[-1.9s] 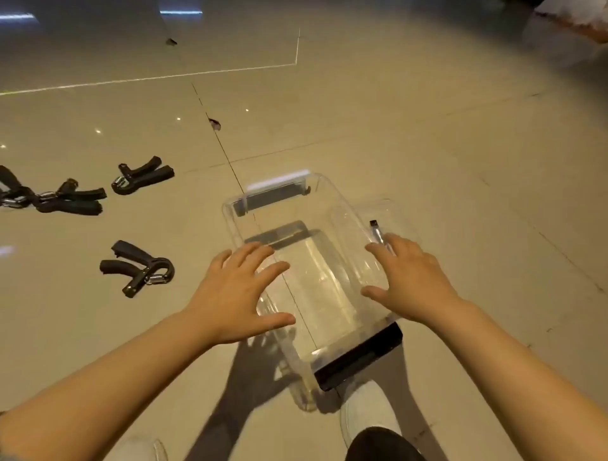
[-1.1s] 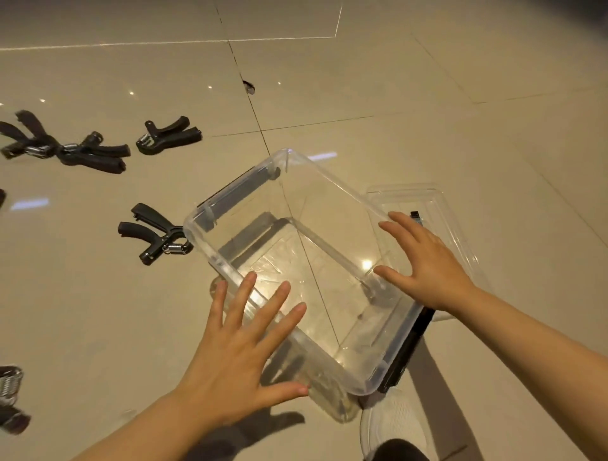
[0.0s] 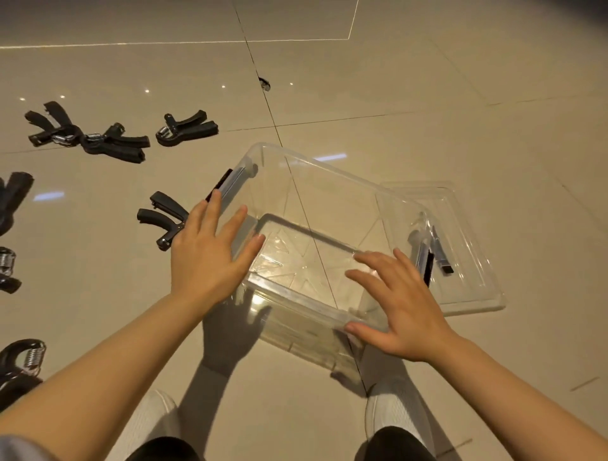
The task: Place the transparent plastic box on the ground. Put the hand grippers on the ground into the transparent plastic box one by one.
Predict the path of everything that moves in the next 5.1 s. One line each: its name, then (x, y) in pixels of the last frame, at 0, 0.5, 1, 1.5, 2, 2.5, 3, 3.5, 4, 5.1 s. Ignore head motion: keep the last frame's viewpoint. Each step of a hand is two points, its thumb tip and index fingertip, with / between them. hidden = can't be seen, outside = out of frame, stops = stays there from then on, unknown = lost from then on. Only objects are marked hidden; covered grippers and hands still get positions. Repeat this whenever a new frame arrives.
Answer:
transparent plastic box: (313, 257) (323, 263) (336, 259) (371, 246) (379, 252) stops
black hand gripper: (165, 220) (165, 220) (165, 220) (165, 220) (165, 220) (165, 220) (165, 220) (152, 216) (125, 236) (104, 250)
black hand gripper: (19, 373) (19, 373) (19, 373) (19, 373) (19, 373) (19, 373) (8, 394) (44, 380) (56, 351) (70, 340)
left hand: (259, 233)/(244, 204) (287, 332)/(253, 269) (329, 316)/(312, 276) (378, 296)/(354, 271) (250, 321)/(255, 282) outside outside (11, 430)/outside (29, 375)/(9, 348) (51, 373)/(23, 343)
right hand: (342, 320)/(347, 273) (435, 249)/(438, 226) (398, 293)/(387, 282) (438, 271)/(425, 257) (316, 280)/(313, 249) (127, 362)/(102, 327) (134, 277)/(118, 256) (154, 242)/(152, 227) (134, 247)/(130, 237) (108, 256)/(121, 239)

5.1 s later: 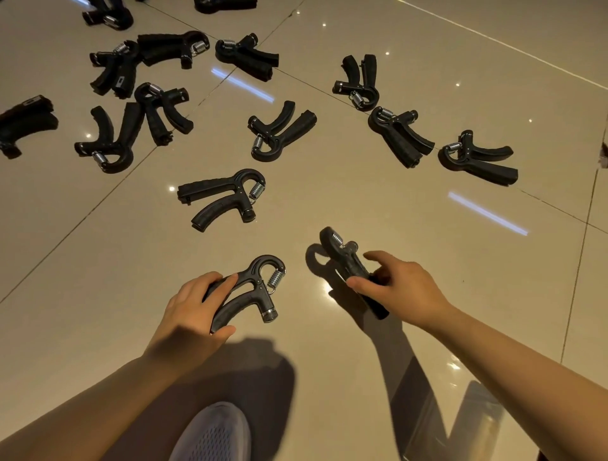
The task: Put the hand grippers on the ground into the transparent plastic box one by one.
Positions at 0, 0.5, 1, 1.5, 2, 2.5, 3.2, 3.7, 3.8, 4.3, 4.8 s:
black hand gripper: (351, 270) (384, 262) outside outside outside outside outside outside stops
black hand gripper: (249, 292) (266, 288) (447, 350) outside outside outside outside outside outside outside hidden
left hand: (231, 329)/(229, 280) (251, 312)/(245, 260) (423, 369)/(411, 306) outside outside outside outside outside outside outside outside
right hand: (348, 276)/(358, 254) (393, 265)/(395, 255) (607, 322)/outside outside outside outside outside outside outside outside outside

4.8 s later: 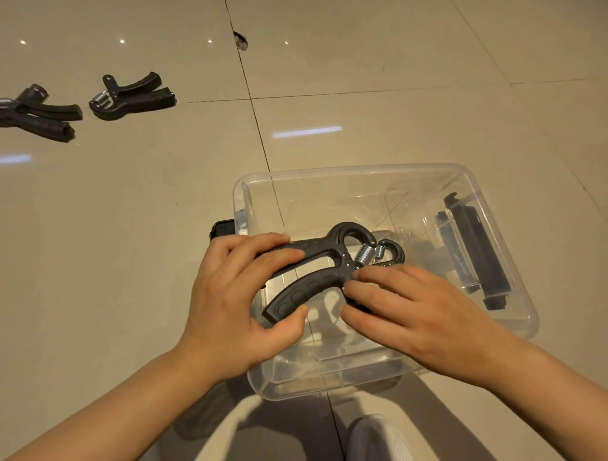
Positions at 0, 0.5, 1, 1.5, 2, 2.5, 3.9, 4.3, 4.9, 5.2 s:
black hand gripper: (390, 261) (390, 261) (390, 261) (390, 261) (388, 280) (391, 279) (386, 342) (386, 342) hidden hidden
black hand gripper: (323, 269) (359, 280) (330, 279) (333, 277) (338, 277) (338, 277) (338, 277) (338, 277) hidden hidden
left hand: (308, 299)/(300, 247) (304, 287)/(295, 229) (300, 284)/(300, 238) (300, 282)/(299, 239) (296, 279)/(296, 235) (292, 276)/(295, 237) (56, 388)/(59, 386) unknown
right hand: (369, 298)/(348, 300) (373, 271)/(362, 263) (358, 269)/(356, 260) (345, 282)/(311, 278) (371, 283)/(346, 240) (394, 276)/(375, 253) (198, 409)/(197, 319) unknown

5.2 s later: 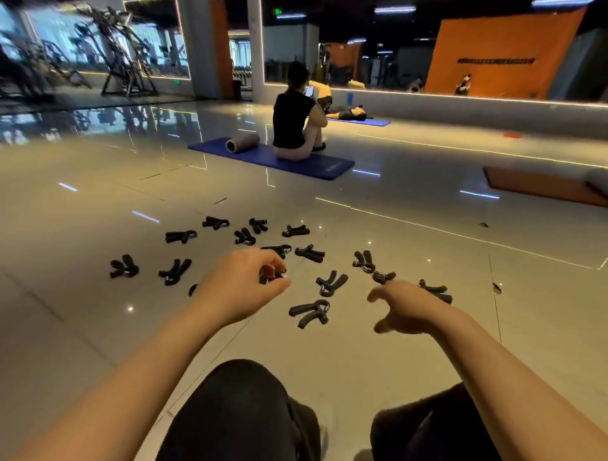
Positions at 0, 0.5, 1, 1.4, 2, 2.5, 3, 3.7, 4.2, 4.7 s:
black hand gripper: (311, 313) (311, 313) (311, 313) (311, 313) (311, 313) (308, 311) (315, 320) (313, 330) (315, 333) (313, 308)
black hand gripper: (254, 290) (254, 290) (254, 290) (254, 290) (254, 290) (254, 290) (257, 290) (264, 314) (265, 321) (272, 299)
left hand: (292, 273)/(289, 260) (267, 272)/(268, 254) (238, 249)/(243, 237) (296, 231)/(299, 219) (279, 284)/(274, 272) (256, 293)/(252, 289) (263, 311)/(254, 295) (261, 328)/(260, 311) (248, 334)/(256, 309) (269, 304)/(269, 285)
right hand: (362, 317)/(358, 287) (343, 298)/(333, 274) (331, 278)/(321, 258) (333, 257)/(327, 235) (332, 280)/(320, 266) (299, 303)/(303, 291) (293, 326)/(296, 304) (293, 336)/(299, 327) (292, 332)/(311, 316) (301, 290)/(310, 293)

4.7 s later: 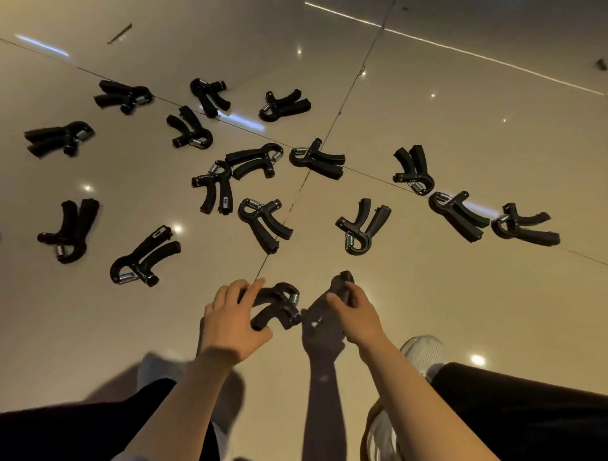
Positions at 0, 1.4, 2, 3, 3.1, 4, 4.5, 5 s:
black hand gripper: (342, 290) (319, 309) (325, 300) (342, 305) (343, 302) outside hidden hidden
black hand gripper: (273, 305) (261, 326) (269, 328) (261, 315) (267, 315) outside outside outside
left hand: (268, 325)/(260, 280) (283, 330)/(274, 308) (293, 338)/(289, 309) (278, 313)/(272, 291) (283, 315)/(279, 290) unknown
right hand: (328, 292)/(342, 280) (330, 347)/(336, 311) (320, 327)/(336, 301) (336, 302)/(344, 276) (339, 297)/(352, 262) unknown

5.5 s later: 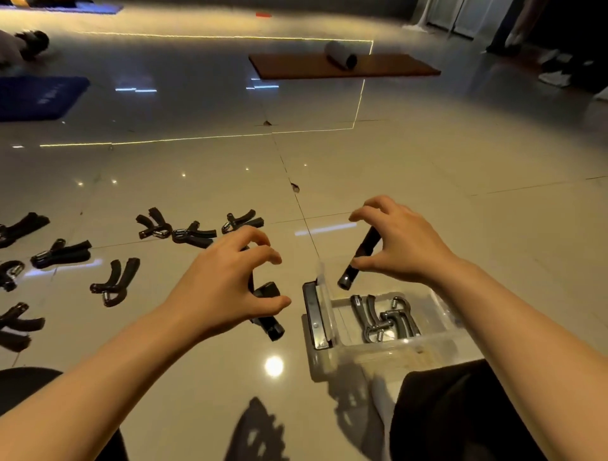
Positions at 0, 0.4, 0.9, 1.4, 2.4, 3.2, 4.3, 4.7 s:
black hand gripper: (361, 257) (496, 285) (533, 251) (402, 268) (353, 305) stops
black hand gripper: (263, 304) (352, 338) (406, 270) (346, 270) (329, 281) stops
left hand: (292, 302)/(282, 262) (383, 340)/(357, 296) (439, 281)/(412, 246) (355, 285)/(355, 261) (333, 306)/(319, 281) (331, 306)/(319, 286) stops
right hand: (349, 261)/(348, 215) (423, 281)/(412, 233) (448, 240)/(447, 197) (383, 298)/(371, 263) (340, 343)/(349, 320) (365, 329)/(347, 306) (378, 339)/(361, 300) (374, 331)/(364, 299)

